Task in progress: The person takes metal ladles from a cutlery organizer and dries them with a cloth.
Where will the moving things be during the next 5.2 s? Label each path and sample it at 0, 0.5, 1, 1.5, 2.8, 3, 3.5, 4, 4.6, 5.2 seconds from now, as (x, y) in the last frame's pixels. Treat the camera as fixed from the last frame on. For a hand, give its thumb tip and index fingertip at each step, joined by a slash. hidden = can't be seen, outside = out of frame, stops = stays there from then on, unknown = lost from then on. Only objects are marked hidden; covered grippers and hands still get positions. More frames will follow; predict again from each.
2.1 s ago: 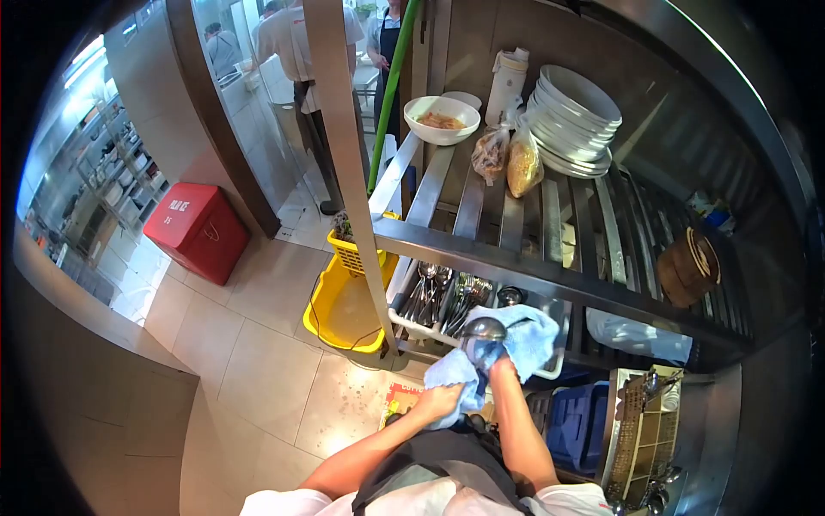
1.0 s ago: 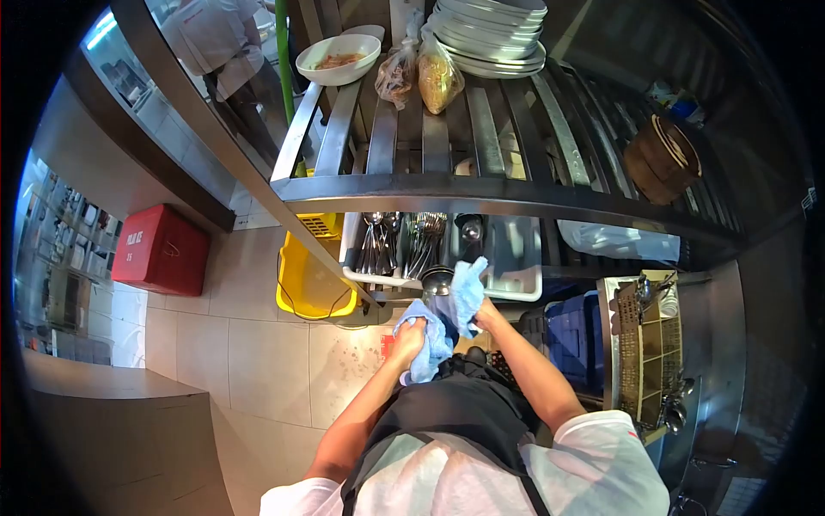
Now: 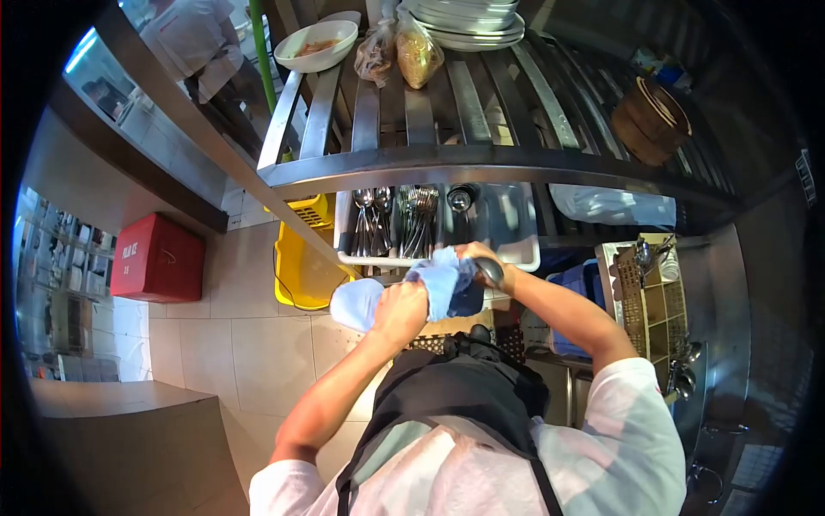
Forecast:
light blue cloth: (425, 286) (456, 266) (425, 281) (446, 263) (434, 291) (431, 280) (448, 280) (443, 270) (443, 296) (434, 325)
small bunch of steel ladles: (482, 272) (434, 234) (478, 278) (445, 224) hidden hidden (467, 239) (449, 230) (458, 227) (465, 202)
left hand: (418, 299)/(416, 294) (435, 296)/(435, 293) (430, 301)/(430, 297) (440, 285)/(439, 278) (424, 292)/(420, 286) (431, 289)/(426, 287) (450, 285)/(455, 290) (447, 272)/(449, 273) (440, 313)/(438, 311) (351, 310)/(376, 301)
right hand: (470, 268)/(459, 259) (477, 229)/(481, 225) (471, 265)/(465, 256) (474, 224)/(461, 217) (453, 260)/(443, 253) (473, 245)/(455, 231) (466, 245)/(465, 235) (456, 240)/(450, 237) (458, 258)/(453, 259) (530, 355)/(538, 347)

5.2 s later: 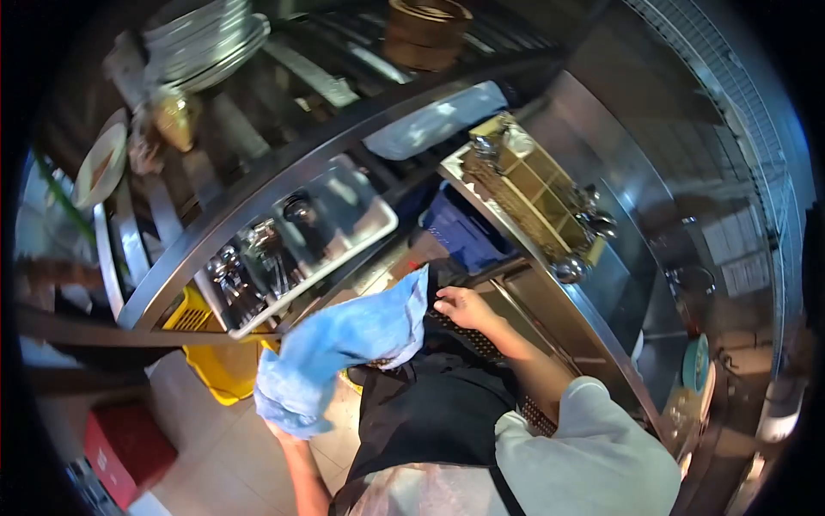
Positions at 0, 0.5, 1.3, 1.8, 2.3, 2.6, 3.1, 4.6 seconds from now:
light blue cloth: (338, 342) (387, 383) (491, 354) (514, 349) (485, 377) (422, 418) (308, 464) (357, 395)
large bunch of steel ladles: (569, 268) (569, 268) (579, 256) (635, 245) (458, 333) (376, 366) (234, 457) (234, 418)
left hand: (265, 381)/(278, 359) (360, 379)/(359, 348) (460, 379)/(458, 350) (487, 368)/(486, 324) (480, 376)/(468, 363) (427, 413)/(416, 399) (313, 500)/(285, 489) (278, 426)/(272, 419)
right hand: (440, 303)/(442, 291) (609, 261)/(611, 253) (589, 256)/(590, 231) (654, 245)/(623, 217) (485, 361)/(454, 354) (419, 367)/(383, 361) (356, 415)/(351, 416) (395, 352)/(380, 350)

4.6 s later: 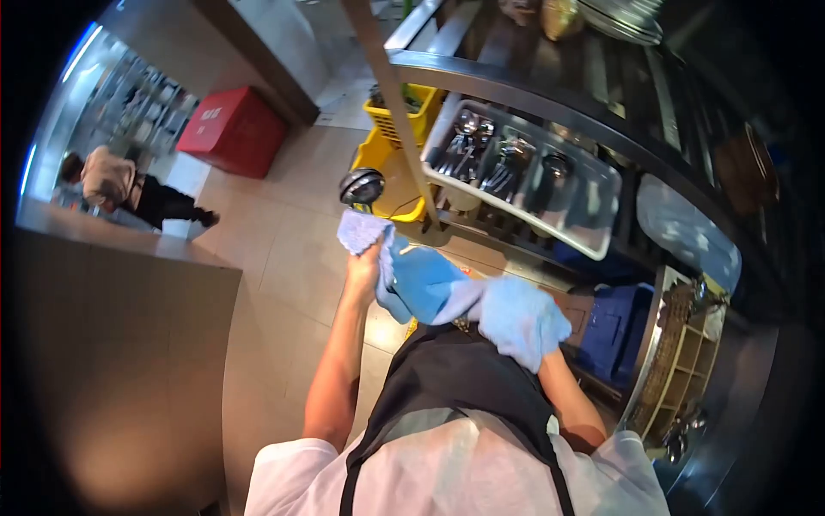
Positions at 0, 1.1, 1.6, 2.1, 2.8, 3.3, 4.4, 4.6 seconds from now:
light blue cloth: (451, 294) (462, 226) (455, 240) (502, 227) (515, 202) (543, 230) (516, 250) (511, 229)
large bunch of steel ladles: (362, 191) (406, 181) (482, 222) (457, 170) (460, 159) (501, 195) (511, 200) (527, 186)
left hand: (382, 233)/(384, 225) (429, 233)/(431, 219) (426, 240)/(424, 227) (475, 236)/(473, 227) (482, 228)/(479, 217) (506, 246)/(503, 242) (500, 229)/(502, 230) (511, 219)/(511, 228)
right hand: (508, 311)/(501, 297) (498, 201)/(497, 192) (490, 228)/(488, 221) (537, 194)/(539, 183) (544, 194)/(541, 190) (555, 221)/(554, 217) (532, 222)/(530, 214) (526, 194)/(526, 190)

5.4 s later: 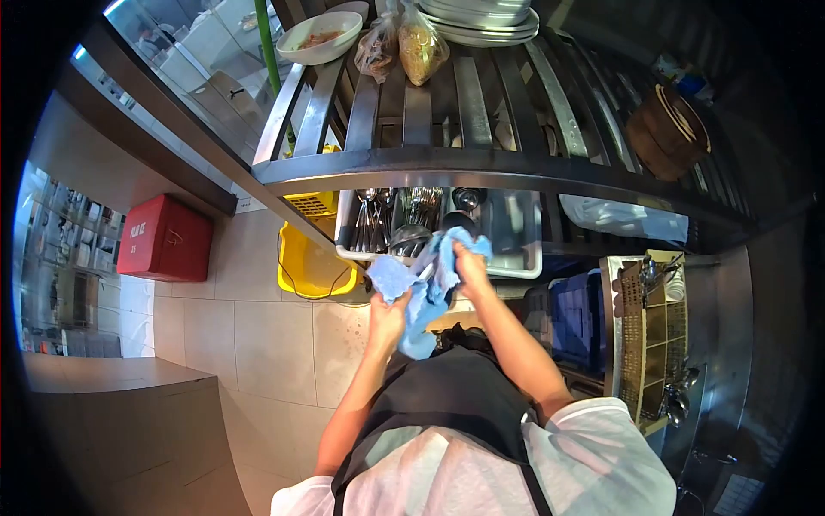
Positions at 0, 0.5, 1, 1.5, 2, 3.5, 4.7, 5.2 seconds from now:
light blue cloth: (425, 286) (438, 286) (420, 274) (430, 283) (427, 273) (429, 270) (432, 308) (434, 294)
large bunch of steel ladles: (411, 241) (430, 242) (466, 262) (427, 256) (426, 249) (423, 227) (430, 263) (433, 253)
left hand: (410, 284)/(411, 281) (426, 291)/(426, 285) (405, 296)/(405, 283) (390, 303)/(388, 291) (400, 302)/(399, 290) (424, 278)/(422, 271) (419, 300)/(420, 301) (416, 299)/(411, 291)
right hand: (456, 236)/(451, 232) (457, 232)/(461, 222) (463, 233)/(459, 227) (463, 245)/(462, 225) (469, 228)/(465, 219) (451, 219)/(446, 215) (442, 264)/(445, 262) (460, 244)/(462, 240)

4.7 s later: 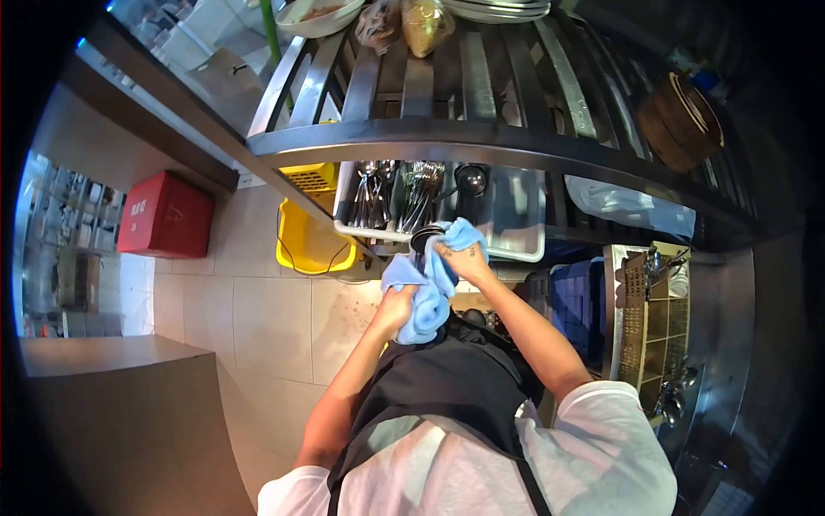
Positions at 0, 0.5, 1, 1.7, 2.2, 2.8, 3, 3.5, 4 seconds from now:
light blue cloth: (428, 286) (431, 273) (413, 247) (426, 245) (400, 249) (437, 294) (442, 282) (405, 258) (418, 256)
large bunch of steel ladles: (428, 240) (431, 229) (446, 220) (480, 242) (469, 216) (433, 266) (426, 240) hidden hidden
left hand: (415, 278)/(416, 279) (411, 276)/(407, 268) (395, 271)/(393, 261) (395, 288)/(397, 278) (380, 296)/(377, 280) (419, 291)/(421, 286) (412, 277)/(414, 275) (397, 268)/(396, 268) (399, 273)/(398, 273)
right hand: (440, 242)/(443, 240) (460, 222)/(462, 218) (464, 225)/(461, 218) (456, 223)/(455, 204) (452, 220)/(449, 212) (451, 265)/(449, 263) (468, 236)/(459, 237) (440, 251)/(439, 249) (464, 219)/(454, 212)

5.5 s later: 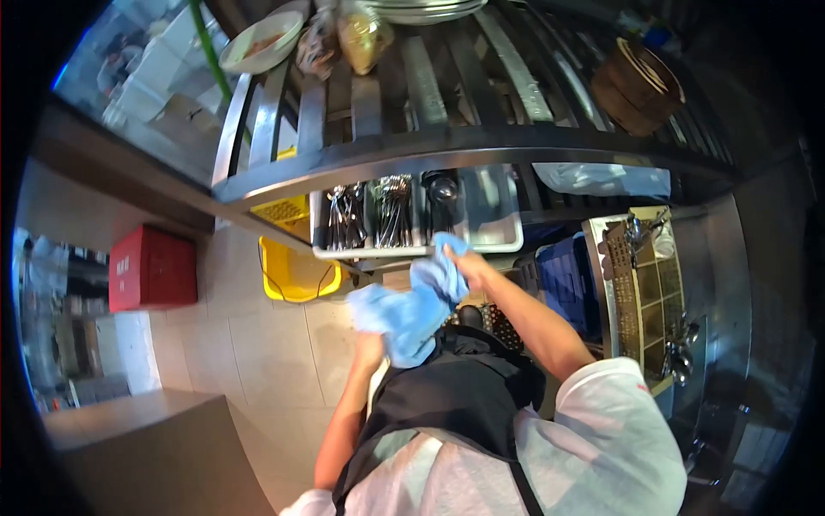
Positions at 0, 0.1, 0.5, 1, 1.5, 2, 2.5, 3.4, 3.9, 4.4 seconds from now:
light blue cloth: (410, 307) (379, 325) (411, 358) (447, 390) (589, 407) (654, 407) (650, 402) (619, 381) (514, 374) (541, 378)
bunch of steel serving spoons: (679, 362) (679, 362) (679, 362) (679, 362) (691, 344) (682, 342) (687, 337) (678, 339) stops
left hand: (372, 325)/(377, 316) (302, 329)/(314, 311) (369, 334)/(389, 331) (478, 355)/(489, 353) (604, 376)/(599, 377) (671, 385)/(658, 392) (669, 371)/(656, 383) (635, 349)/(633, 358) (483, 360)/(516, 348) unknown
right hand: (445, 249)/(440, 254) (449, 284)/(439, 287) (532, 354)/(531, 358) (666, 389)/(690, 392) (706, 350)/(717, 343) (696, 366)/(706, 363) (702, 348)/(713, 345) (693, 344)/(701, 326) (683, 353)/(700, 321) unknown

